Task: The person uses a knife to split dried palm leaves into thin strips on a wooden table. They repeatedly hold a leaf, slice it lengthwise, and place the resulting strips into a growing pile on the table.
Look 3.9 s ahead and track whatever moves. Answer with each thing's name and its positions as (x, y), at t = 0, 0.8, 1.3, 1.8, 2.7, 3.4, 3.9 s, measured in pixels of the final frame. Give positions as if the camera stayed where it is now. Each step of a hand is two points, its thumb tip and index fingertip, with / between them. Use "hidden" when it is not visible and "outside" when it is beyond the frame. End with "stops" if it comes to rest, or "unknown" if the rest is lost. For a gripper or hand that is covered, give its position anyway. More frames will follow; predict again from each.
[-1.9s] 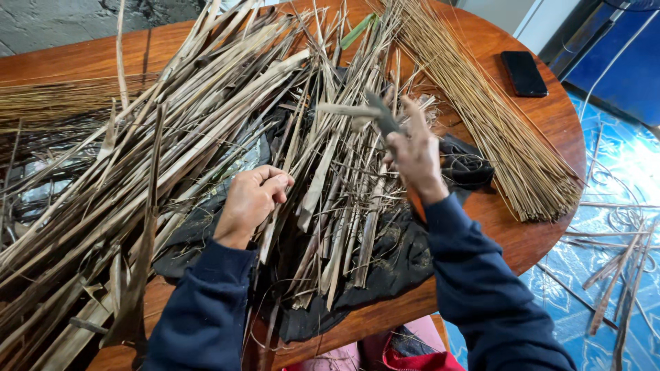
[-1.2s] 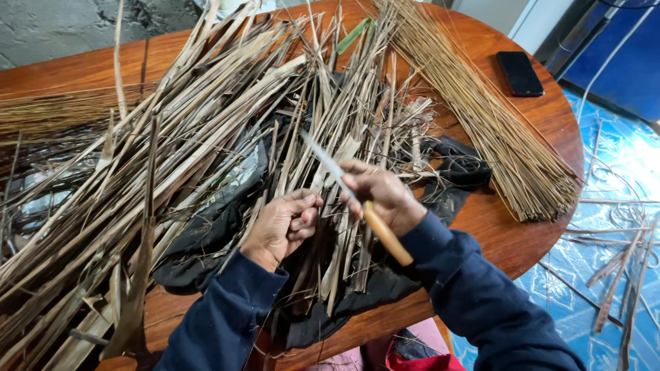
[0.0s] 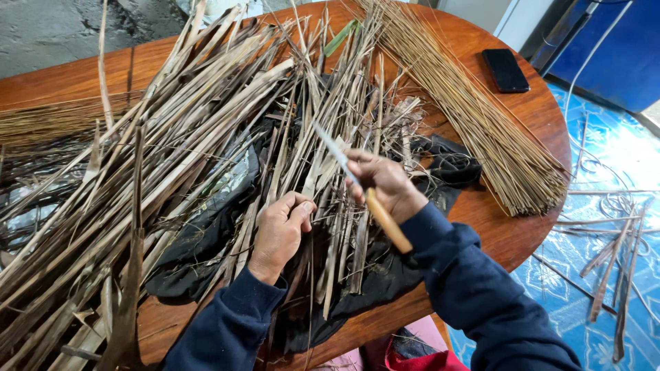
knife with wooden handle: (364, 192) (387, 172) (345, 213) (398, 152) (334, 224) (376, 181) (358, 194)
thin palm leaf midrib: (328, 194) (323, 178) (314, 197) (336, 173) (301, 201) (319, 174) (321, 184)
left hand: (308, 203)/(316, 210) (285, 194)/(291, 201) (299, 202)/(302, 204) (298, 200)/(297, 206) (293, 200)/(299, 203) (279, 193)/(280, 198) (301, 195)/(293, 209)
right hand: (350, 165)/(344, 154) (376, 141)/(370, 127) (328, 188)/(317, 175) (393, 123)/(387, 112) (314, 201)/(302, 187) (366, 152)/(358, 138) (341, 170)/(332, 162)

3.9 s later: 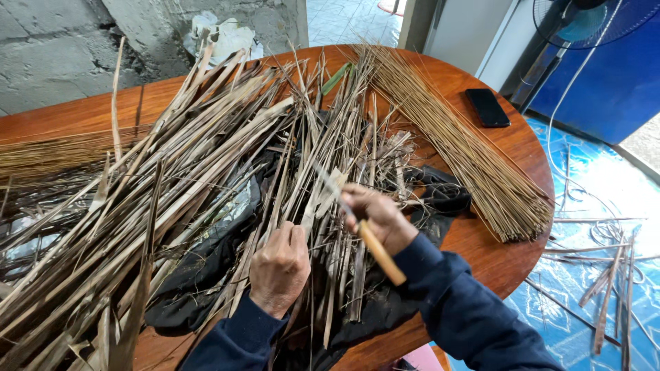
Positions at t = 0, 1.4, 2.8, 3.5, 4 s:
knife with wooden handle: (360, 224) (355, 227) (353, 231) (385, 193) (353, 247)
thin palm leaf midrib: (325, 214) (323, 213) (318, 218) (320, 198) (323, 213)
left hand: (306, 225)/(299, 238) (299, 226)/(295, 234) (297, 228)/(296, 227) (270, 216)/(274, 221) (300, 232)/(301, 235)
right hand: (343, 201)/(335, 193) (343, 201)/(337, 191) (338, 206)/(332, 192) (384, 170)/(383, 157) (351, 217)/(340, 208)

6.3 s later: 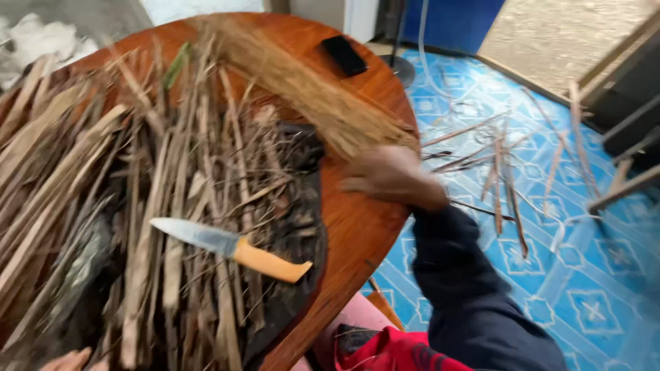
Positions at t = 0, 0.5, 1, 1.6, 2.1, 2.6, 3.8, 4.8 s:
knife with wooden handle: (233, 246) (233, 246) (237, 242) (252, 211) (261, 184) (275, 155) (253, 186) (255, 191)
left hand: outside/(97, 339) (173, 289)/(142, 270) (180, 284)/(162, 270) (167, 275)/(134, 259) (189, 262)/(169, 240) (155, 320)/(136, 300) (145, 348)/(98, 326) outside
right hand: (346, 184)/(358, 179) (327, 238)/(309, 221) (244, 258)/(224, 221) (259, 230)/(236, 179) (262, 200)/(253, 169) (271, 167)/(257, 149) (247, 192)/(237, 184) (247, 197)/(240, 189)

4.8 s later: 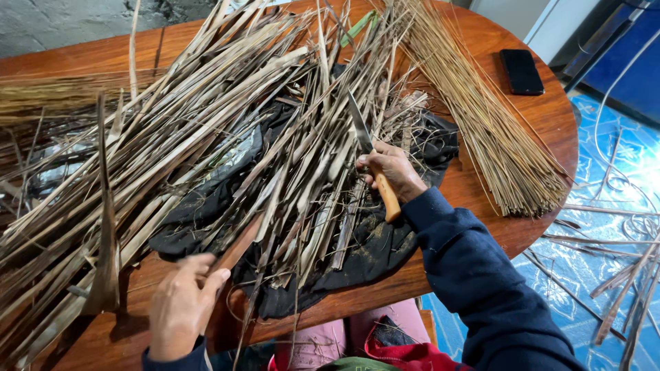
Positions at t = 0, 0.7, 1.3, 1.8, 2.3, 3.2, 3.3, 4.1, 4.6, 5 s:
bunch of dried leaf strips: (270, 194) (270, 194) (270, 194) (240, 220) (260, 223) (289, 167) (281, 177) (255, 201) (242, 213) (267, 199)
left hand: (222, 273)/(208, 262) (259, 308)/(253, 301) (235, 302)/(228, 291) (231, 261)/(222, 252) (276, 269)/(272, 262) (242, 240)/(243, 237) (214, 233)/(216, 236) unknown

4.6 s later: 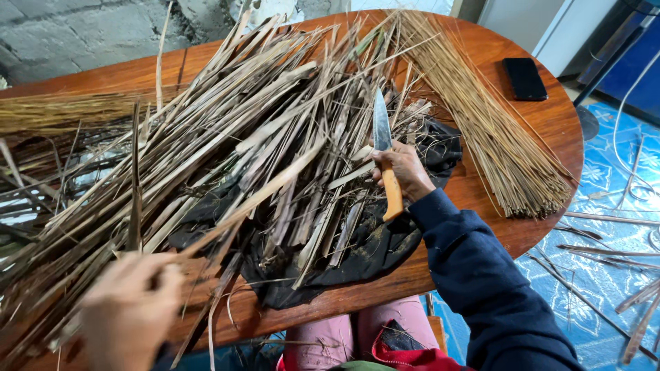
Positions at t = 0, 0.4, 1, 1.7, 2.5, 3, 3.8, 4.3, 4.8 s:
knife with wooden handle: (385, 157) (385, 156) (390, 154) (388, 153) (390, 152) (389, 144) (381, 138) (405, 142) (373, 185)
bunch of dried leaf strips: (253, 201) (278, 195) (303, 162) (291, 175) (304, 181) (268, 215) stops
left hand: (163, 262)/(173, 260) (241, 282)/(241, 261) (292, 151)/(274, 132) (279, 177)/(271, 187) (336, 172)/(306, 145) (217, 164)/(217, 168) (195, 138)/(192, 136) (205, 138)/(195, 135) (180, 143)/(175, 142)
right hand: (374, 155)/(370, 145) (373, 153)/(371, 145) (376, 152)/(374, 145) (377, 149)/(373, 142) (378, 145)/(376, 142) (395, 124)/(372, 130) (394, 117)/(354, 129) (411, 138)/(395, 133) (361, 165)/(350, 160)

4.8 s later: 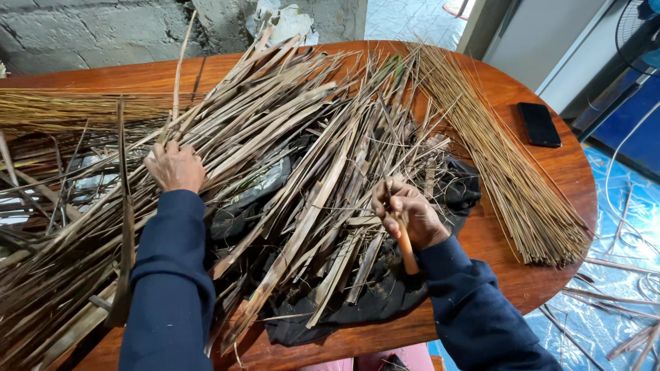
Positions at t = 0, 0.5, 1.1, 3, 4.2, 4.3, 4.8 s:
knife with wooden handle: (399, 222) (388, 206) (401, 199) (401, 195) (427, 161) (407, 165) (359, 210)
long dried palm leaf: (180, 170) (242, 161) (360, 184) (374, 174) (353, 153) (340, 168) (337, 190)
brown palm stalk with flared base: (127, 232) (127, 232) (127, 232) outside hidden hidden hidden
left hand: (195, 156)/(189, 154) (253, 164)/(253, 164) (381, 251)/(379, 227) outside (93, 272)/(12, 273) (121, 266)/(59, 263) (332, 199)/(326, 196)
right hand: (389, 200)/(377, 194) (379, 201)/(373, 184) (396, 178)/(391, 181) (400, 174)/(392, 172) (429, 136)/(411, 139) (410, 138)/(382, 142) (353, 177)/(351, 194)

